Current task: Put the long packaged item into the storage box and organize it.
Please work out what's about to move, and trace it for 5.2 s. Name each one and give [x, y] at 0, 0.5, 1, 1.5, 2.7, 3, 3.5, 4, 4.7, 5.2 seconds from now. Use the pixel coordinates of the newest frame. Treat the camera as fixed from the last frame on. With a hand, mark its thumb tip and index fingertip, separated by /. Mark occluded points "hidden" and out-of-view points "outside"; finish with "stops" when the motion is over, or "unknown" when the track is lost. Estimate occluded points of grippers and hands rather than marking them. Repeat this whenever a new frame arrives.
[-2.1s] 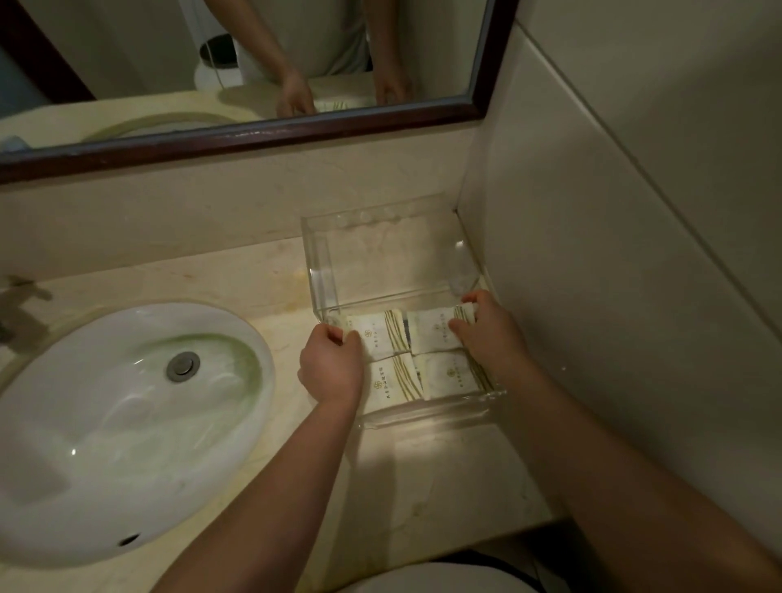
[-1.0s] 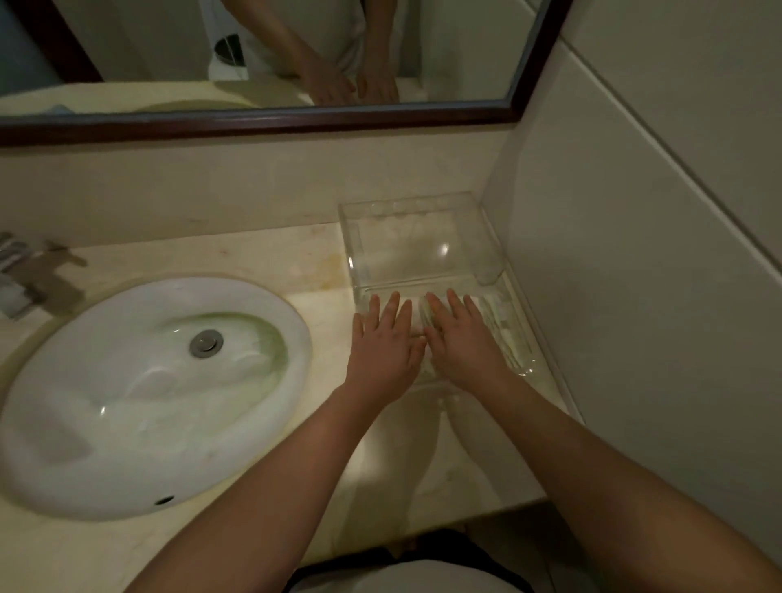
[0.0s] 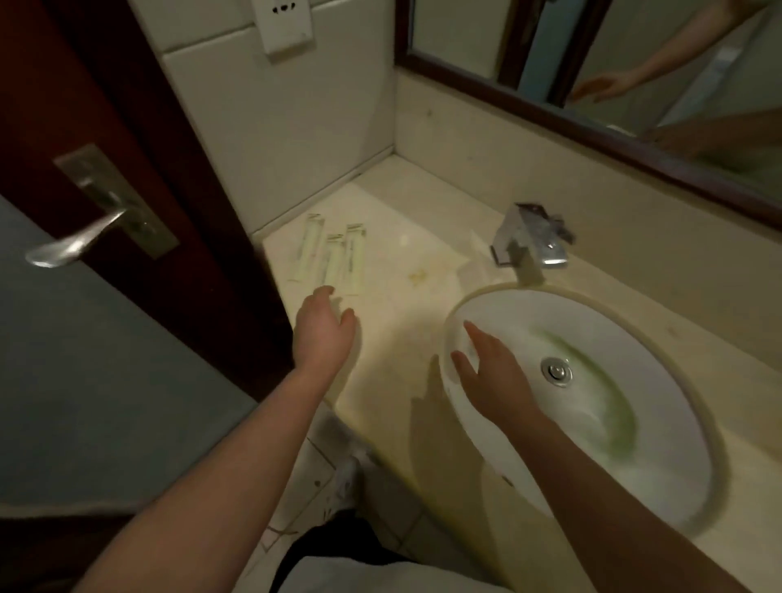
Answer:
long cream toiletry packet: [307, 247] [306, 232] [309, 225] [350, 246] outside outside outside outside outside outside
long cream toiletry packet: [331, 263] [331, 263] [331, 263] [340, 252] hidden hidden hidden outside outside outside
long cream toiletry packet: [354, 259] [354, 259] [352, 248] [390, 260] hidden hidden hidden outside outside outside
left hand: [347, 309]/[330, 291] [316, 261]/[299, 245] [299, 251]/[291, 253] [339, 280]/[330, 283] outside outside outside outside outside outside
right hand: [457, 353]/[469, 323] [375, 294]/[387, 289] [341, 273]/[362, 263] [386, 270]/[382, 278] outside outside outside outside outside outside

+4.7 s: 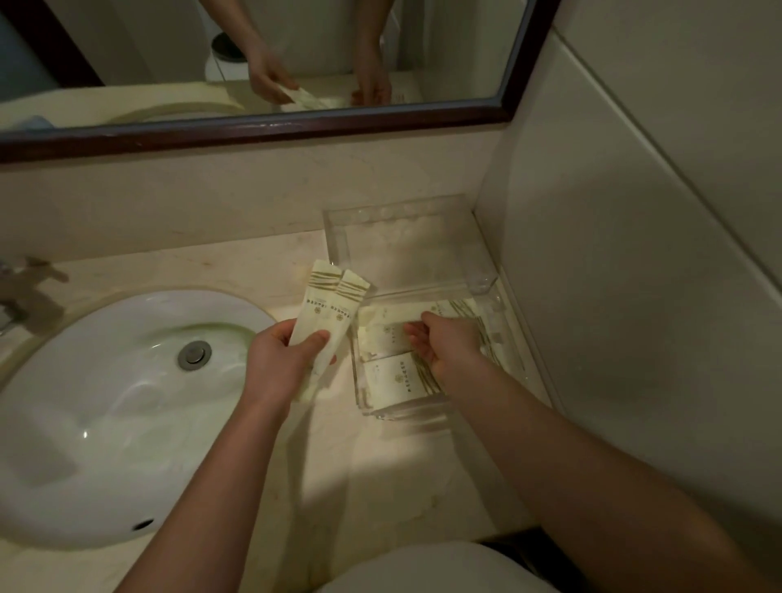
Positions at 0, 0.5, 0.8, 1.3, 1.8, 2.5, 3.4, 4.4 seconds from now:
long cream toiletry packet: [313, 318] [322, 318] [354, 325] [394, 325] [391, 298] [437, 319] [433, 322] [419, 306]
long cream toiletry packet: [340, 318] [348, 323] [379, 335] [422, 343] [456, 339] [447, 348] [463, 347] [435, 317]
long cream toiletry packet: [418, 314] [427, 328] [442, 367] [434, 388] [438, 375] stops
left hand: [325, 333]/[326, 322] [332, 337]/[336, 326] [360, 343]/[363, 332] [401, 342]/[402, 332] [382, 295]/[391, 312] [426, 309]/[428, 306] [448, 377]/[427, 327] [370, 355]/[375, 351]
right hand: [420, 317]/[414, 324] [438, 338]/[432, 343] [441, 375]/[437, 378] [470, 385]/[462, 412] [488, 339]/[485, 344] [464, 346]/[478, 338] [478, 343]/[491, 324] [500, 333]/[494, 334]

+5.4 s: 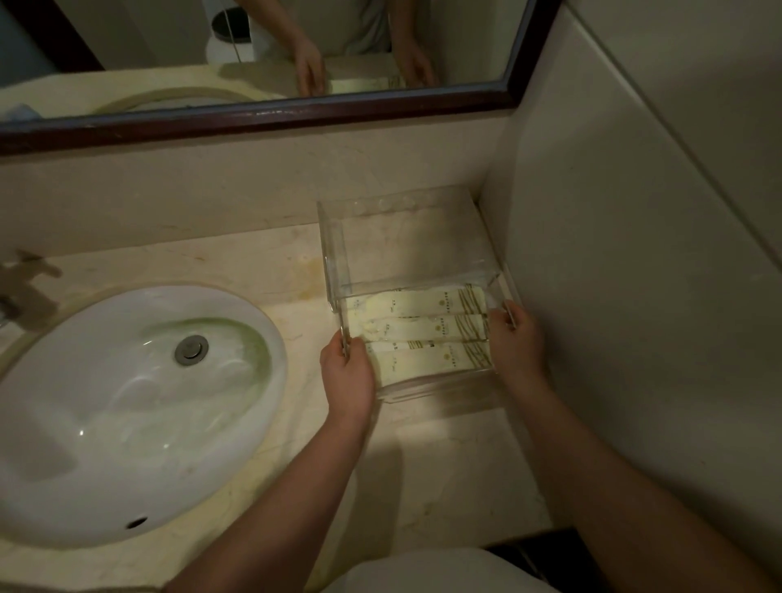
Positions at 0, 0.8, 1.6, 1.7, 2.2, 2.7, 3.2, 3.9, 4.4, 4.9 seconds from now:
clear plastic drawer tray: [422, 337] [421, 343] [415, 322] [415, 321] [414, 321] [413, 320] [413, 320] [417, 319] [416, 320] [415, 313]
long cream toiletry packet: [418, 303] [418, 303] [418, 303] [418, 303] [407, 298] [407, 292] [405, 269] stops
long cream toiletry packet: [422, 329] [422, 329] [422, 329] [422, 329] [422, 329] [422, 329] [409, 314] [397, 314] [405, 317] [412, 293]
left hand: [358, 340]/[373, 334] [357, 338]/[364, 321] [384, 322]/[345, 313] [379, 318]/[341, 314] [360, 324]/[345, 312] [373, 317]/[347, 302] [358, 305]/[347, 303] [374, 369]/[378, 351] [359, 358]/[343, 340] [358, 342]/[355, 346]
right hand: [495, 307]/[500, 300] [494, 326]/[496, 314] [463, 303]/[494, 286] [451, 302]/[493, 282] [435, 305]/[493, 277] [429, 323]/[432, 298] [435, 325]/[423, 298] [425, 328]/[406, 301] [457, 306]/[457, 286] [474, 326]/[497, 317]

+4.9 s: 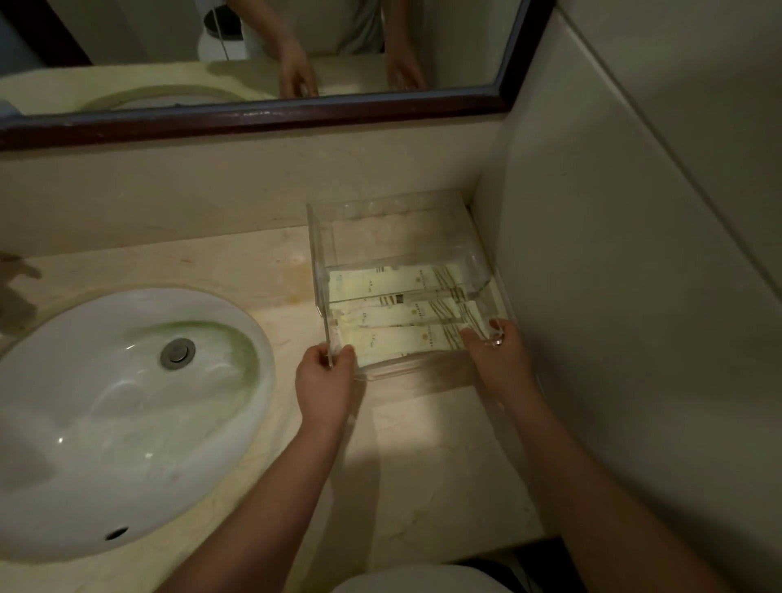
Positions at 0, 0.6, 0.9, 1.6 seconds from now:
clear plastic drawer tray: [406, 318] [404, 294] [398, 283] [397, 270]
left hand: [347, 347]/[344, 351] [351, 328]/[342, 329] [347, 317]/[336, 320] [360, 309]/[317, 299]
right hand: [465, 331]/[488, 322] [447, 300]/[487, 295] [448, 296]/[490, 288] [440, 317]/[479, 285]

